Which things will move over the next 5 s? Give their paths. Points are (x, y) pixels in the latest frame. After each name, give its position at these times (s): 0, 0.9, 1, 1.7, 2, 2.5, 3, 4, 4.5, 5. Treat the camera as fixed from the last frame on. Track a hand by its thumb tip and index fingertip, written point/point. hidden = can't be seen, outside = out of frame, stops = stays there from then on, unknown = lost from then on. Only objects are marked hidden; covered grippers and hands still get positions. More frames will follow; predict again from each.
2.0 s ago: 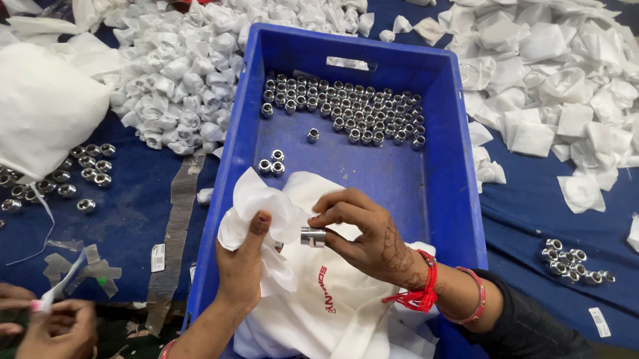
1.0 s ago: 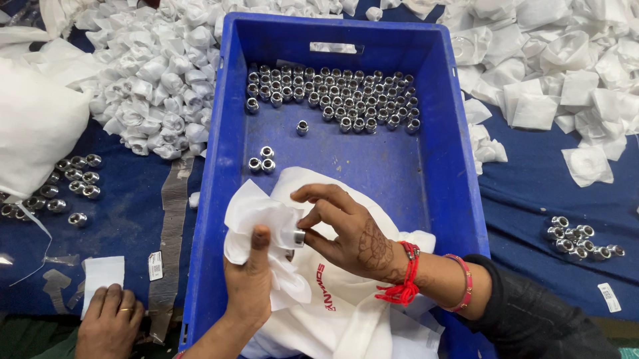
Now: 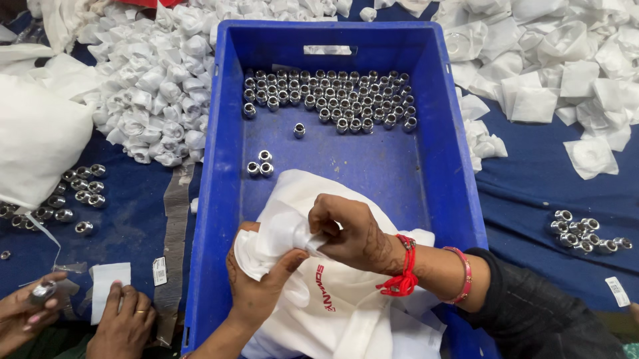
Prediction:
bunch of white pouches: (254, 254) (237, 252) (231, 251) (253, 261) (255, 271) (268, 273) (231, 261) (203, 247) (191, 246) (212, 240)
small white pouch: (292, 231) (299, 244) (284, 244) (279, 247) (282, 255) (291, 262) (260, 251) (308, 244) hidden hidden
left hand: (302, 252)/(278, 237) (273, 243)/(263, 230) (264, 243)/(254, 231) (285, 252)/(269, 236) (286, 262)/(273, 245) (302, 272)/(291, 256) (263, 257)/(257, 243) (228, 237)/(232, 228) (210, 230)/(214, 227) (248, 231)/(226, 219)
right hand: (307, 245)/(315, 228) (306, 237)/(293, 227) (305, 238)/(282, 231) (300, 245)/(287, 233) (302, 258)/(298, 251) (306, 259)/(305, 251) (296, 271)/(273, 255) (319, 247)/(297, 229) (273, 245)/(252, 209) (287, 253)/(282, 235)

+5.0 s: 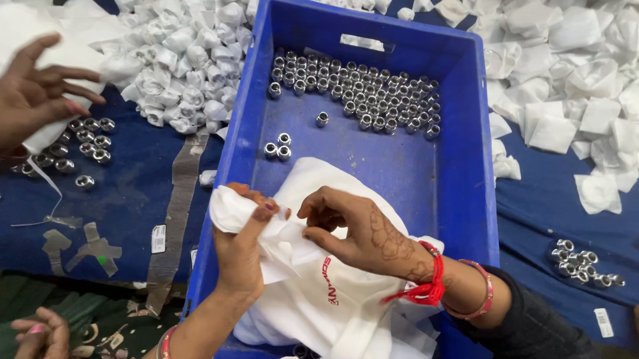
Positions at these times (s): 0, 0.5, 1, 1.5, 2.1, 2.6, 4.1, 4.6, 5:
bunch of white pouches: (232, 211) (263, 215) (247, 216) (269, 230) (237, 212) (224, 206) (258, 222) (291, 229) (298, 241)
chrome pipe fitting: (321, 120) (321, 120) (321, 120) (321, 120) (321, 120) (324, 119) (331, 232) hidden hidden
small white pouch: (290, 239) (313, 222) (312, 186) (318, 208) (275, 188) (252, 185) (303, 201) (320, 207) (369, 206)
left hand: (270, 208)/(248, 192) (294, 215)/(290, 209) (274, 210)/(273, 205) (306, 227)/(298, 214) (272, 208)/(270, 197) (251, 197)/(251, 184) (294, 217)/(286, 210) (332, 231)/(311, 205) (332, 249)/(315, 213)
right hand: (308, 236)/(305, 218) (324, 217)/(311, 209) (345, 172)/(340, 164) (332, 229)/(325, 171) (343, 171)/(338, 128) (326, 131)/(324, 117) (325, 229)/(341, 218) (317, 216)/(327, 186) (359, 193)/(377, 186)

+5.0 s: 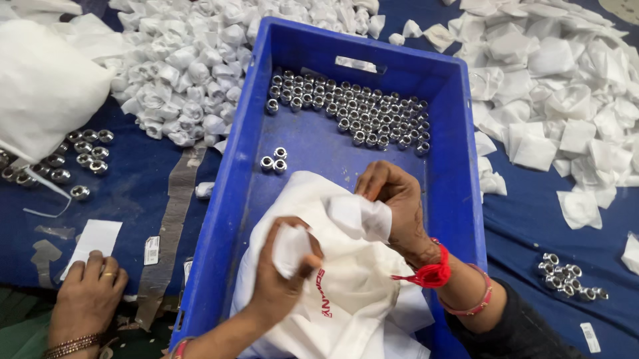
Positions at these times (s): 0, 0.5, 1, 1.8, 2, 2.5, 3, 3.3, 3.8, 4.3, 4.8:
bunch of white pouches: (291, 251) (261, 232) (289, 238) (278, 249) (280, 248) (273, 258) (281, 267) (285, 274) (290, 284) (206, 217) (213, 215)
small white pouch: (359, 217) (318, 239) (328, 228) (320, 246) (322, 252) (306, 248) (311, 260) (310, 274) hidden hidden hidden
small white pouch: hidden hidden hidden hidden hidden hidden hidden hidden hidden (249, 275) (261, 264)
left hand: (324, 259)/(307, 224) (290, 231)/(280, 218) (311, 245)/(299, 220) (302, 252)/(296, 238) (304, 256)/(298, 241) (299, 259)/(287, 240) (307, 270)/(299, 253) (314, 281)/(304, 258) (311, 296)/(302, 263) (221, 201)/(232, 201) (238, 204)/(230, 199)
right hand: (350, 204)/(368, 198) (332, 241)/(312, 220) (334, 229)/(327, 212) (334, 245)/(333, 239) (334, 245)/(335, 238) (326, 255)/(312, 237) (321, 263)/(328, 251) (305, 272)/(298, 234) (315, 229)/(298, 232) (288, 214)/(282, 200) (277, 273)/(277, 228)

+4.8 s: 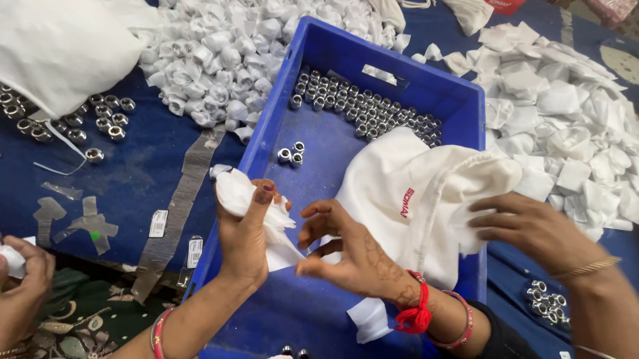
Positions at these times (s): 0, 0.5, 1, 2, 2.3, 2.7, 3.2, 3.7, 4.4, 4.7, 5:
bunch of white pouches: (243, 197) (199, 188) (265, 218) (253, 217) (206, 208) (240, 207) (251, 209) (288, 233) (305, 257) (316, 275) (330, 299)
chrome pipe fitting: (297, 160) (297, 160) (297, 160) (297, 160) (297, 160) (299, 164) (322, 170) (347, 226) (341, 253) hidden hidden
small white pouch: (284, 251) (298, 245) (320, 209) (316, 218) (261, 188) (294, 196) (296, 193) (325, 231) (331, 254) (342, 266) (346, 273)
left hand: (270, 190)/(260, 185) (233, 180)/(210, 168) (297, 217)/(300, 215) (291, 227)/(289, 211) (257, 202)/(242, 193) (283, 206)/(272, 201) (292, 210)/(280, 207) (315, 241)/(305, 229) (334, 273)/(325, 243) (328, 277)/(336, 257) (339, 294)/(346, 278)
right hand: (300, 262)/(303, 219) (336, 241)/(328, 231) (338, 215)/(335, 223) (356, 170)/(352, 152) (312, 165)/(305, 147) (302, 176)/(305, 164) (330, 177)/(328, 163) (357, 230)/(352, 217) (347, 249)/(346, 239) (321, 267)/(329, 238) (315, 270)/(313, 249)

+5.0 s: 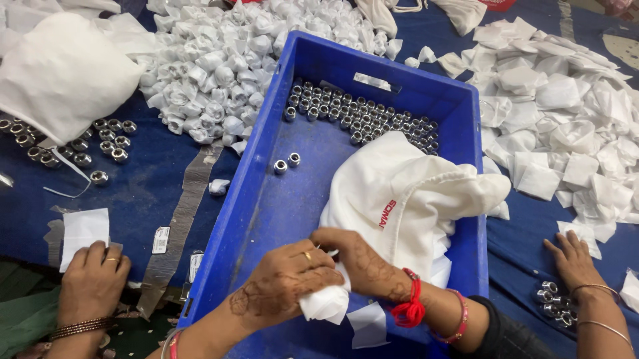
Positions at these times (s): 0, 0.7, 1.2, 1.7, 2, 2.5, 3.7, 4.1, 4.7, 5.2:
bunch of white pouches: (324, 301) (279, 236) (286, 250) (274, 249) (290, 260) (274, 248) (232, 223) (247, 219) (246, 222) (289, 242)
small white pouch: (340, 274) (341, 243) (332, 247) (325, 251) (317, 248) (300, 238) (318, 182) hidden hidden hidden
small white pouch: hidden hidden hidden hidden hidden hidden hidden (279, 230) (306, 221) (323, 280)
left hand: (334, 296)/(339, 279) (312, 241)/(312, 222) (311, 257)/(309, 233) (305, 250)/(301, 233) (318, 264)/(313, 242) (303, 249)/(299, 235) (253, 212)/(252, 195) (264, 213)/(256, 196) (274, 221)/(262, 200) (310, 261)/(305, 234)
right hand: (311, 273)/(308, 253) (334, 249)/(335, 221) (323, 265)/(306, 240) (322, 256)/(313, 239) (324, 253)/(326, 239) (318, 254)/(315, 244) (323, 189)/(304, 174) (304, 247)/(304, 220) (332, 209)/(333, 205) (327, 251)/(328, 239)

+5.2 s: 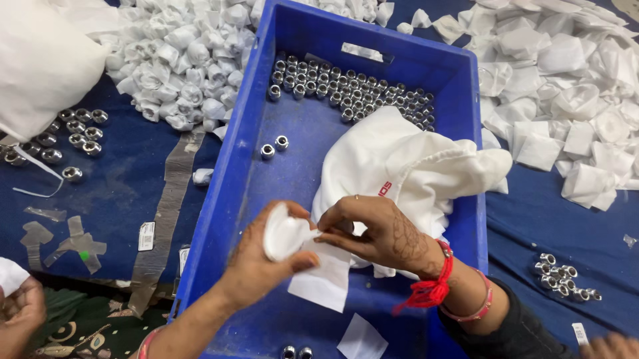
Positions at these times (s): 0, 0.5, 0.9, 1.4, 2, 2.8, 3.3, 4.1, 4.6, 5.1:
bunch of white pouches: (284, 234) (178, 211) (195, 200) (229, 209) (276, 235) (281, 252) (287, 257) (235, 249) (285, 255) (267, 250)
chrome pipe fitting: (282, 143) (282, 143) (282, 135) (327, 181) (325, 231) (326, 237) hidden hidden hidden hidden
small white pouch: (321, 273) (234, 200) (251, 196) (272, 215) (305, 228) (310, 239) (318, 242) (314, 247) (336, 251) (310, 239)
left hand: (306, 253)/(300, 224) (215, 199)/(204, 182) (234, 197)/(234, 180) (269, 209)/(256, 195) (301, 239)/(287, 218) (316, 256)/(307, 230) (318, 259)/(314, 228) (284, 238)/(269, 214) (321, 262)/(321, 229) (298, 251)/(289, 221)
right hand: (324, 243)/(325, 230) (305, 160)/(303, 150) (280, 141)/(284, 136) (333, 190)/(320, 165) (334, 230)/(329, 217) (334, 236)/(342, 230) (329, 237)/(336, 234) (320, 249)/(316, 238) (321, 248)/(339, 239) (324, 284)/(298, 234)

